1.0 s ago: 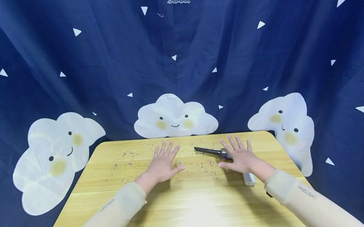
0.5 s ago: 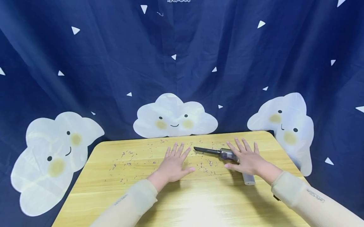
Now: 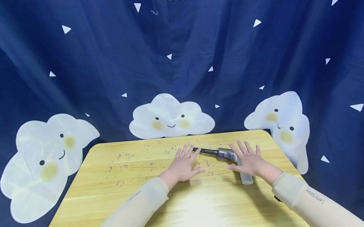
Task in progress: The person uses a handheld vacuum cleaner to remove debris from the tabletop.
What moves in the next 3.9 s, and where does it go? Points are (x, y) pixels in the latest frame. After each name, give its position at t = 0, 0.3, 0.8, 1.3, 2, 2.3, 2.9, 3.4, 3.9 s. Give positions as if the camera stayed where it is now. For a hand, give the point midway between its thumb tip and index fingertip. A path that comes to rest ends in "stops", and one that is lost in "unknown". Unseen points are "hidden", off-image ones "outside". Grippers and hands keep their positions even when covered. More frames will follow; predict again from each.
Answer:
white handheld vacuum cleaner with black nozzle: (231, 155) (231, 155) (231, 155) (231, 155) (232, 155) (232, 155) (232, 156) (234, 153) (237, 151)
left hand: (202, 158) (208, 158) (212, 160) (214, 159) (216, 156) (217, 157) (216, 156) (218, 153) (222, 152)
right hand: (228, 155) (230, 155) (231, 156) (233, 160) (236, 159) (237, 159) (244, 159) (243, 164) (242, 160)

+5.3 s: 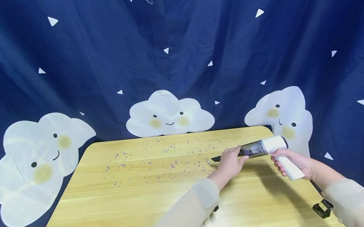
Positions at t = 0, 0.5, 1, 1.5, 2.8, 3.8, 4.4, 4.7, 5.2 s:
white handheld vacuum cleaner with black nozzle: (262, 148) (268, 150) (266, 153) (263, 150) (272, 152) (272, 152) (269, 151) (268, 152) (268, 157)
left hand: (244, 151) (249, 155) (248, 157) (247, 155) (258, 160) (261, 162) (254, 155) (251, 154) (250, 153)
right hand: (274, 159) (279, 163) (277, 164) (274, 163) (287, 166) (289, 166) (281, 164) (278, 166) (272, 171)

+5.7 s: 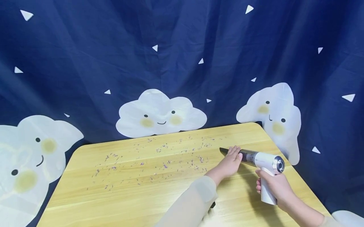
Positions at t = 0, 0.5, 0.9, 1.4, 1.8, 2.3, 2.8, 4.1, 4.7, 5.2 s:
white handheld vacuum cleaner with black nozzle: (257, 160) (258, 159) (257, 158) (255, 156) (251, 154) (248, 152) (246, 151) (238, 149) (235, 146) (233, 144)
left hand: (241, 150) (243, 149) (244, 148) (244, 147) (241, 145) (238, 143) (236, 142) (228, 140) (224, 138) (223, 136)
right hand: (256, 173) (257, 171) (256, 170) (253, 168) (249, 165) (244, 161) (243, 160) (236, 158) (232, 155) (231, 152)

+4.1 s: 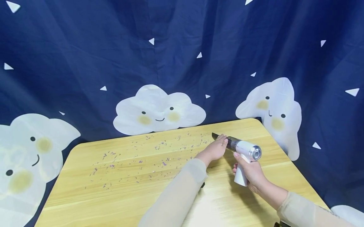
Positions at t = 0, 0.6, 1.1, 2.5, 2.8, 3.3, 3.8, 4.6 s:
white handheld vacuum cleaner with black nozzle: (238, 146) (235, 143) (233, 140) (231, 141) (231, 141) (235, 141) (239, 141) (242, 142)
left hand: (227, 137) (224, 135) (223, 133) (219, 135) unknown
right hand: (235, 155) (232, 152) (231, 149) (231, 150) (232, 151) (236, 152) (241, 153) (246, 154)

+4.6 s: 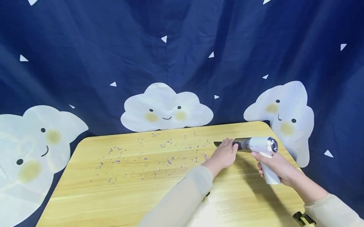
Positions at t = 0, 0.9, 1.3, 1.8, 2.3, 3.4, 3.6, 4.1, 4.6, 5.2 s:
white handheld vacuum cleaner with black nozzle: (250, 145) (253, 148) (252, 148) (252, 149) (252, 151) (254, 148) (255, 149) (255, 149) (255, 150) (255, 153)
left hand: (235, 141) (236, 148) (236, 151) (236, 154) (236, 157) (240, 156) (241, 157) (240, 159) (240, 160) (240, 162)
right hand: (254, 158) (259, 162) (261, 161) (262, 163) (263, 163) (267, 160) (269, 161) (270, 160) (271, 161) (268, 165)

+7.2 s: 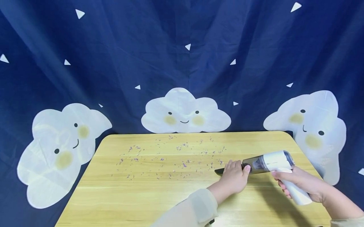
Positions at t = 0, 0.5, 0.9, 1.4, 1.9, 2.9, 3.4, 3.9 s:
left hand: (246, 164) (248, 163) (248, 162) (248, 161) (250, 160) (244, 156) unknown
right hand: (274, 178) (277, 179) (277, 180) (277, 179) (278, 179) (269, 176) (265, 176) (263, 177)

